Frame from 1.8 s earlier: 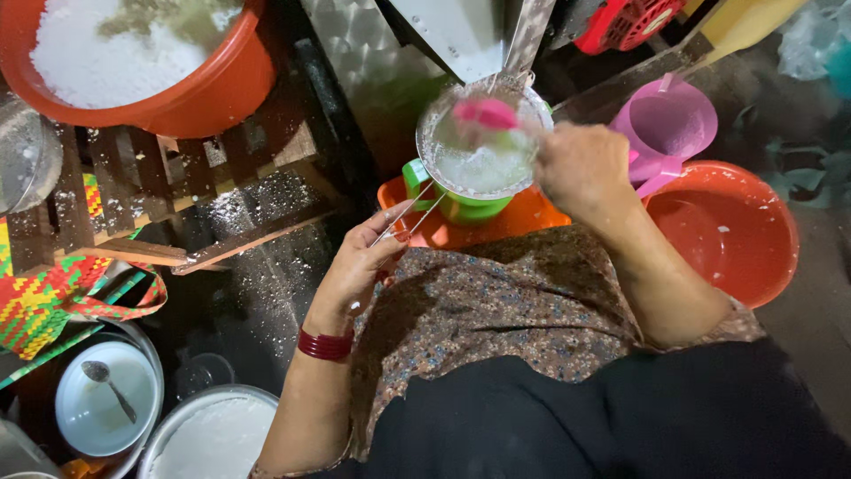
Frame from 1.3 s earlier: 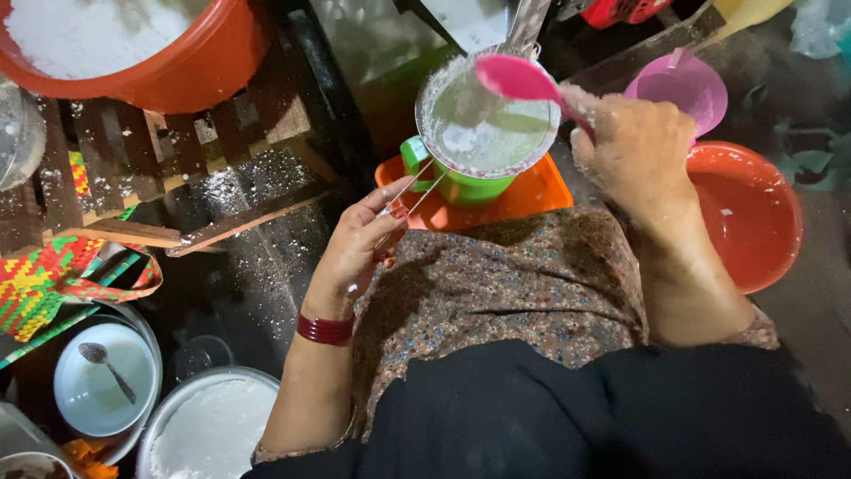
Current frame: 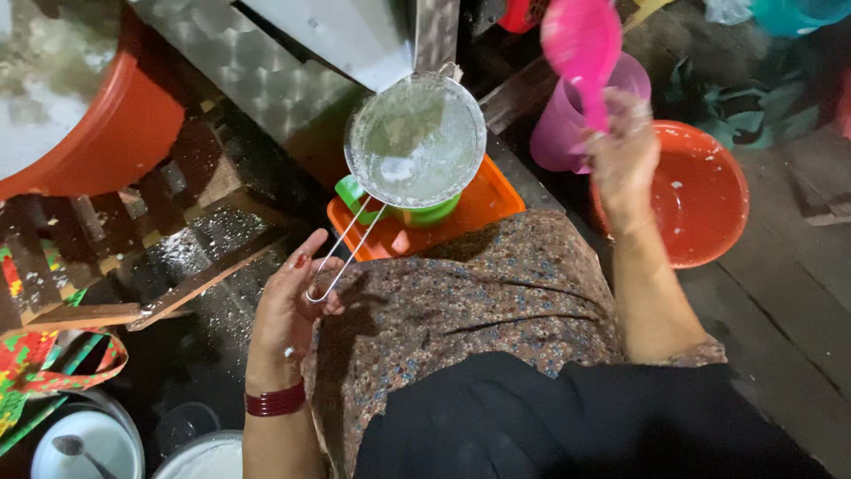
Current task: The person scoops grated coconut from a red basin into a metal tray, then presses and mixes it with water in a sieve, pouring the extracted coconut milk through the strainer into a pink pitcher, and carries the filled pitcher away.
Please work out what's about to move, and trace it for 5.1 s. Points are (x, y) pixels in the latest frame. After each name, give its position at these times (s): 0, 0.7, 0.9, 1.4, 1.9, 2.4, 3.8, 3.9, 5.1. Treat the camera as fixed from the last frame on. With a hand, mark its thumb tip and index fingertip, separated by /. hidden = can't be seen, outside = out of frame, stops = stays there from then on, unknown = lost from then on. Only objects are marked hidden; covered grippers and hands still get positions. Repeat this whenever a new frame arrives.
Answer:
pink plastic ladle: (585, 56) (602, 90) (602, 86) (669, 8) (697, 75) outside (466, 186) (471, 169) (170, 76)
metal strainer with long wire handle: (415, 141) (395, 132) (395, 132) (395, 132) (395, 132) (395, 132) (415, 127) (415, 124) (405, 126)
pink plastic pitcher: (578, 122) (576, 108) (560, 125) (586, 93) (515, 217) (403, 178) (256, 216) (257, 215) (204, 246)
left hand: (304, 258)/(320, 235) (287, 252)/(293, 226) (272, 253)/(277, 228) (436, 270)/(436, 213) (619, 285)/(584, 179) (195, 311)/(185, 243) (260, 276)/(238, 281) (264, 274)/(238, 278) (268, 297)/(255, 303)
right hand: (588, 144)/(604, 103) (589, 136)/(605, 119) (586, 135)/(593, 130) (648, 85)/(651, 67) (674, 213)/(686, 163) (654, 103)/(666, 91) (508, 201)/(504, 168) (511, 183)/(509, 160) (8, 46)/(30, 65)

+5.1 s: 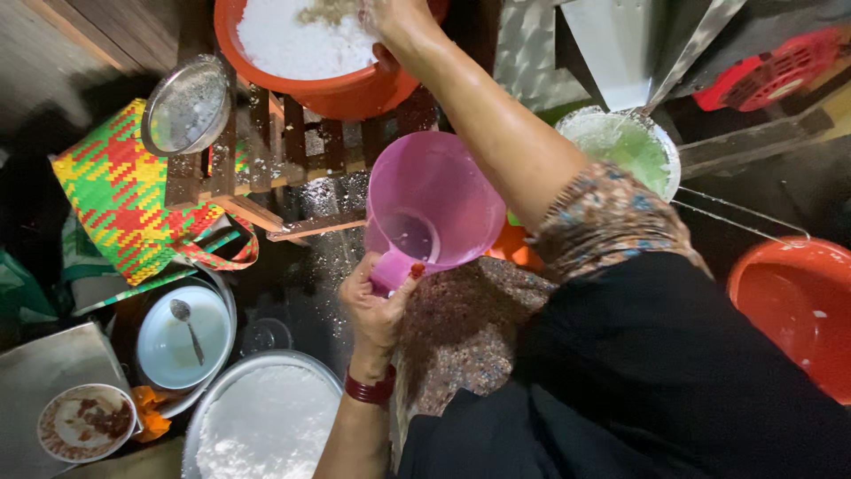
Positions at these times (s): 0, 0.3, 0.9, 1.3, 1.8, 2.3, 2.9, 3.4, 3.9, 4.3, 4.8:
pink plastic ladle: (422, 61) (363, 15) (394, 28) (790, 138) (734, 197) (677, 206) (660, 232) (657, 222) (663, 219) (664, 216) (705, 210)
pink plastic pitcher: (433, 204) (432, 204) (437, 211) (426, 196) (452, 186) (462, 188) (464, 188) (470, 187) (468, 185) stops
left hand: (419, 267)/(406, 269) (417, 263)/(404, 265) (425, 251)/(411, 247) (395, 247)/(381, 249) (416, 236)/(398, 240) (422, 240)/(406, 243) (430, 236)/(415, 236) (436, 232)/(421, 233) (435, 230)/(421, 231) (433, 230)/(419, 234) (430, 235)/(416, 235)
right hand: (333, 3)/(338, 22) (345, 26)/outside (403, 108)/(408, 33) (713, 212)/(719, 197) (730, 227)/(736, 215) (713, 231)/(707, 184) (720, 255)/(703, 201) (714, 246)/(700, 197) (713, 237)/(699, 195) (712, 236)/(700, 193) (750, 224)/(731, 184)

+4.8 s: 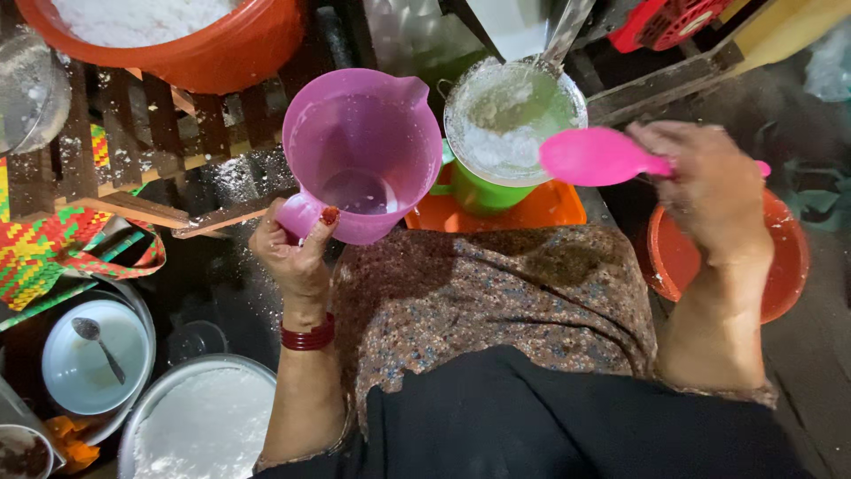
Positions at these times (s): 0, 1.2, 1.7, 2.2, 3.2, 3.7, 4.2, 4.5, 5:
pink plastic ladle: (612, 157) (634, 105) (583, 166) (593, 158) (617, 244) (463, 149) (632, 206) (674, 190) outside
metal strainer with long wire handle: (513, 120) (542, 73) (521, 114) (529, 114) (314, 144) (262, 177) (398, 160) (435, 154) (470, 132)
pink plastic pitcher: (362, 156) (369, 154) (370, 156) (372, 157) (344, 218) (362, 196) (444, 239) (454, 231) (471, 208)
green plastic pitcher: (489, 189) (489, 189) (489, 189) (489, 189) (489, 189) (515, 137) (561, 145) (574, 138) (672, 137)
left hand: (331, 213)/(317, 214) (340, 216)/(327, 217) (341, 217)/(327, 218) (346, 204)/(332, 203) (286, 229)/(289, 226) (224, 266)/(221, 226) (341, 215)/(351, 199) (363, 189)/(367, 189) (397, 155)/(408, 143)
right hand: (652, 168)/(632, 129) (676, 130)/(673, 105) (615, 172)/(607, 126) (634, 168)/(619, 126) (562, 256)/(523, 241) (443, 185)/(437, 165) (571, 199)/(601, 179) (602, 184)/(622, 172) (745, 189)/(772, 181)

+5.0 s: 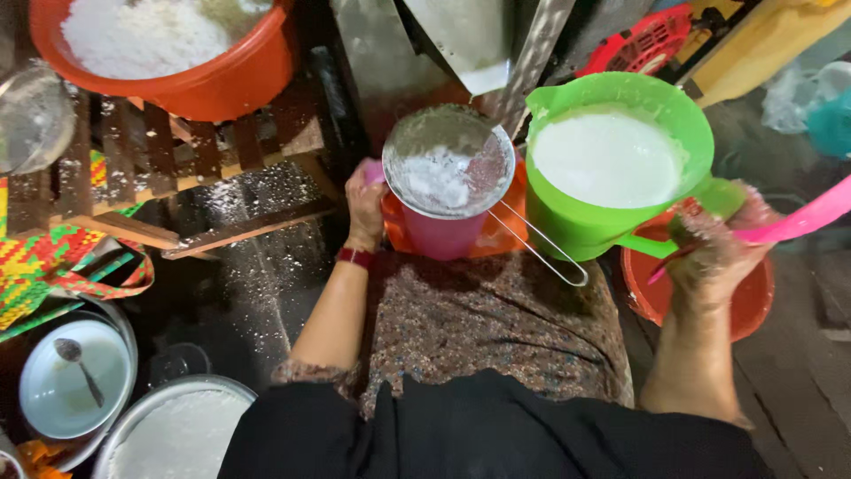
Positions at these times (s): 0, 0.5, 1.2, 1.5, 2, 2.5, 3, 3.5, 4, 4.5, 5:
pink plastic ladle: (795, 222) (817, 161) (743, 97) (761, 90) (764, 81) (748, 78) hidden hidden hidden (698, 38) (672, 21)
metal strainer with long wire handle: (448, 161) (463, 160) (462, 161) (462, 153) (465, 152) (464, 151) (462, 149) (461, 152) (459, 154) (462, 157) (464, 159)
green plastic pitcher: (616, 166) (609, 187) (605, 192) (624, 187) (646, 182) (654, 180) (656, 171) (658, 165) (658, 161) stops
left hand: (380, 182)/(391, 171) (398, 202)/(374, 188) (451, 249)/(463, 232) (438, 246)/(455, 231) (441, 241)/(457, 235) (440, 241)/(456, 234) (440, 242)/(454, 231) (438, 243)/(453, 232) stops
right hand: (691, 212)/(712, 205) (715, 182)/(735, 164) (664, 160)/(678, 141) (681, 142)/(696, 124) (687, 117)/(688, 91) (676, 116)/(673, 95) (678, 115)/(680, 91) (669, 109)/(674, 84) (657, 107)/(666, 79) (658, 103)/(675, 68) (655, 96)/(683, 40)

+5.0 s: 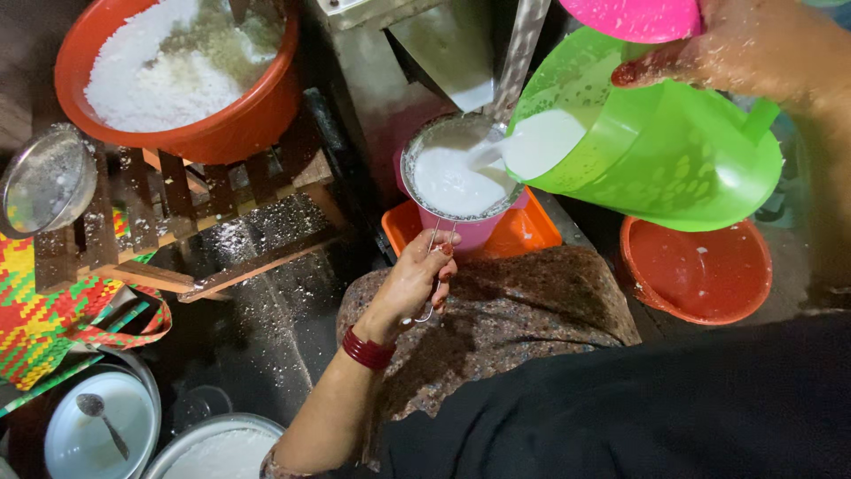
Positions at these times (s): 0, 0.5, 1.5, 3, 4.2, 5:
pink plastic ladle: (636, 17) (653, 25) (633, 24) (624, 40) (623, 54) (764, 126)
metal strainer with long wire handle: (463, 166) (465, 168) (465, 170) (483, 165) stops
pink plastic pitcher: (463, 228) (463, 228) (463, 228) (475, 225) stops
green plastic pitcher: (645, 133) (653, 131) (658, 126) (665, 120) (690, 132) (656, 150)
left hand: (449, 252)/(459, 242) (451, 252)/(459, 244) (450, 252)/(458, 246) (451, 221)/(448, 207) (452, 271)/(462, 251) (439, 272)/(453, 255)
right hand: (632, 83)/(649, 33) (639, 89)/(642, 61) (642, 92)/(634, 59) (648, 108)/(622, 74) (653, 117)/(657, 85) (712, 153)/(729, 135)

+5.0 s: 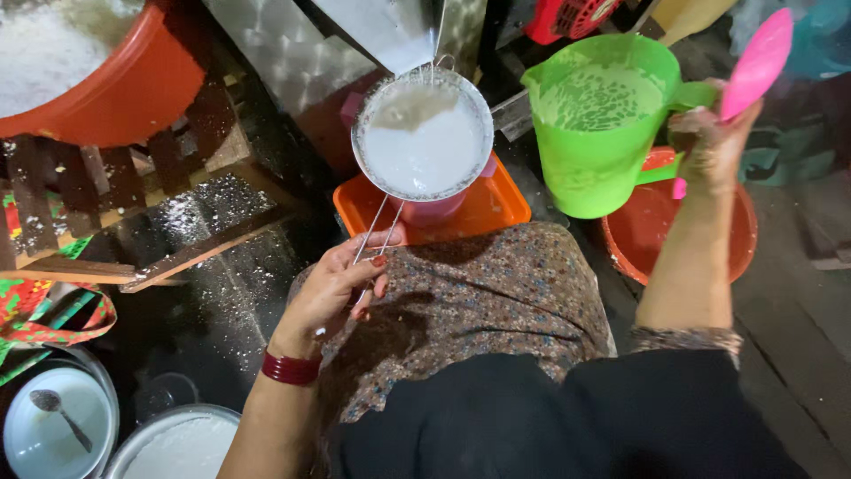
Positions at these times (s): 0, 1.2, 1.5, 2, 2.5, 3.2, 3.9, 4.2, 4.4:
pink plastic ladle: (747, 77) (545, 121) (459, 79) (475, 142) (434, 132) (474, 151) (442, 82) (449, 134) (453, 82)
green plastic pitcher: (601, 122) (502, 143) stops
right hand: (688, 109)/(709, 88) (593, 161)/(577, 126) (514, 96)/(481, 71) (493, 156)/(501, 146) (470, 161)/(464, 133) (493, 159)/(489, 144) (496, 103)/(470, 81) (520, 130)/(478, 118) (525, 94)/(487, 83)

